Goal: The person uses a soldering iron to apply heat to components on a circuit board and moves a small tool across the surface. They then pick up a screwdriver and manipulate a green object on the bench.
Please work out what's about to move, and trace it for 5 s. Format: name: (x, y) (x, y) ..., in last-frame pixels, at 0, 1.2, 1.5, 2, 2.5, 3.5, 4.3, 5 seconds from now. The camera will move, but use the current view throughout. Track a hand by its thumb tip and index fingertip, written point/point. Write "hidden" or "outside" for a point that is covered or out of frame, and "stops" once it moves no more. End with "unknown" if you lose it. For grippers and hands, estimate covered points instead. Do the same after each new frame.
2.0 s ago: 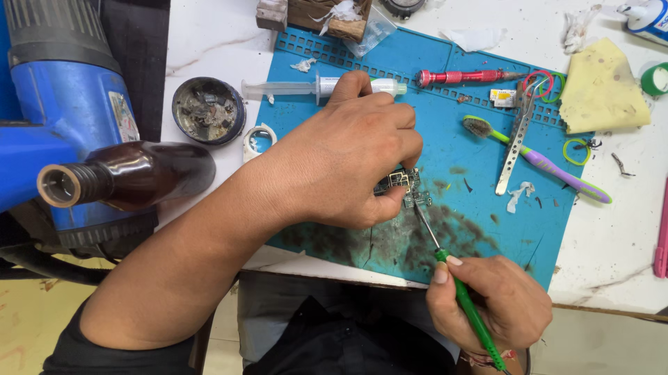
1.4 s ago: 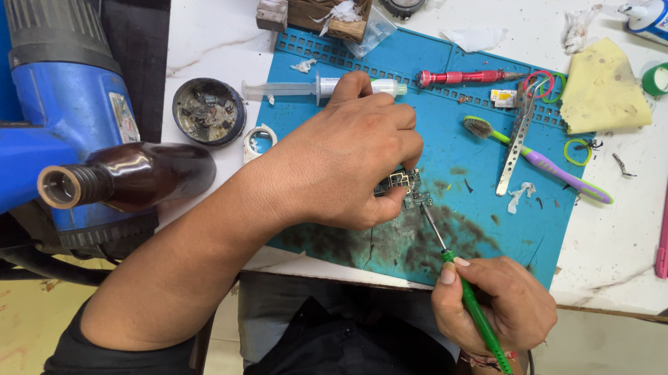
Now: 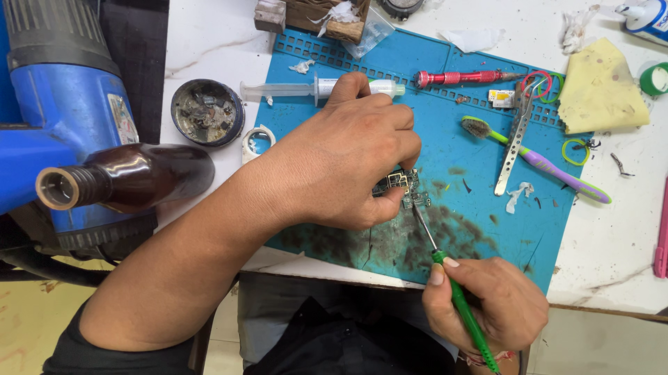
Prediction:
green soldering iron: (458, 296) (466, 295) (463, 295) (467, 293) (468, 296) (463, 296) (460, 297) (526, 294)
right hand: (440, 263)/(455, 264) (449, 259)/(463, 260) (446, 260)/(461, 262) (449, 258)/(465, 258) (451, 260)/(466, 262) (446, 261)/(455, 263) (444, 264)/(455, 267) (516, 282)/(518, 249)

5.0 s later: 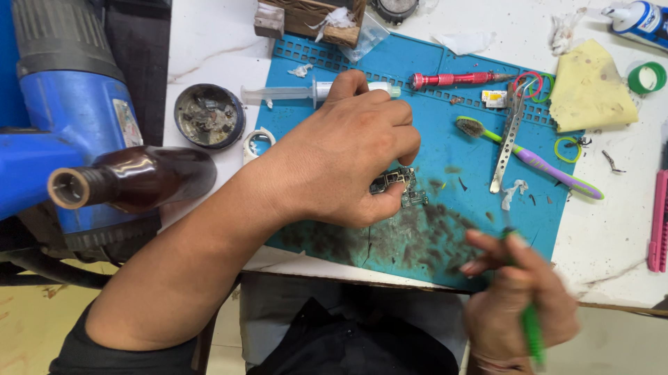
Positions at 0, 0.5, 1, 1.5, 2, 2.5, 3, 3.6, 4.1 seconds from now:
green soldering iron: (523, 286) (579, 23) (530, 24) (571, 180) (558, 299) (502, 276) (491, 259) (532, 279) (572, 264)
small green open jar: hidden hidden hidden (459, 163) (447, 168) (439, 169) (437, 169) (433, 162) (411, 132)
left hand: (395, 193)/(389, 169) (402, 199)/(399, 178) (436, 175)/(416, 153) (435, 179)/(458, 145) (429, 180)/(449, 157) (420, 187)/(446, 157) (418, 184)/(445, 157) (417, 179)/(440, 149) (404, 174)/(426, 113)
right hand: (513, 274)/(515, 242) (500, 15)/outside (491, 25)/outside (458, 185)/(571, 156) (548, 285)/(560, 264) (483, 246)/(502, 237) (467, 227)/(488, 221) (508, 254)/(531, 245) (595, 270)/(569, 257)

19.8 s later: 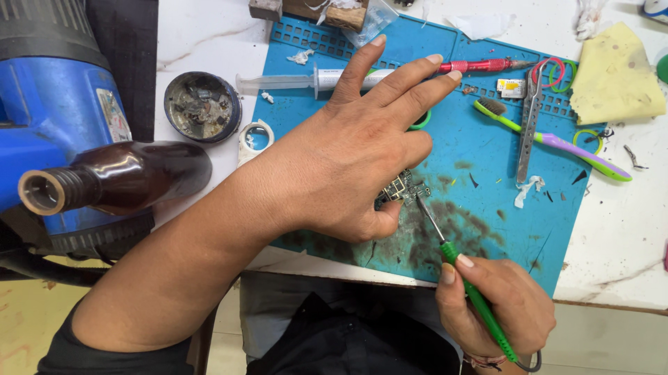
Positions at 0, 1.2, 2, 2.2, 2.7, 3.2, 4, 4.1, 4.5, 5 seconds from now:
green soldering iron: (470, 290) (469, 291) (510, 278) (516, 284) (511, 315) (479, 292) (474, 289) (471, 292) (477, 288) (477, 287)
right hand: (453, 261)/(467, 259) (452, 263)/(464, 259) (495, 250)/(503, 247) (504, 250)/(510, 249) (484, 294)/(493, 286) (462, 263)/(478, 259) (459, 259)/(473, 258) (456, 262)/(467, 259) (459, 259)/(474, 256) (460, 259)/(475, 255)

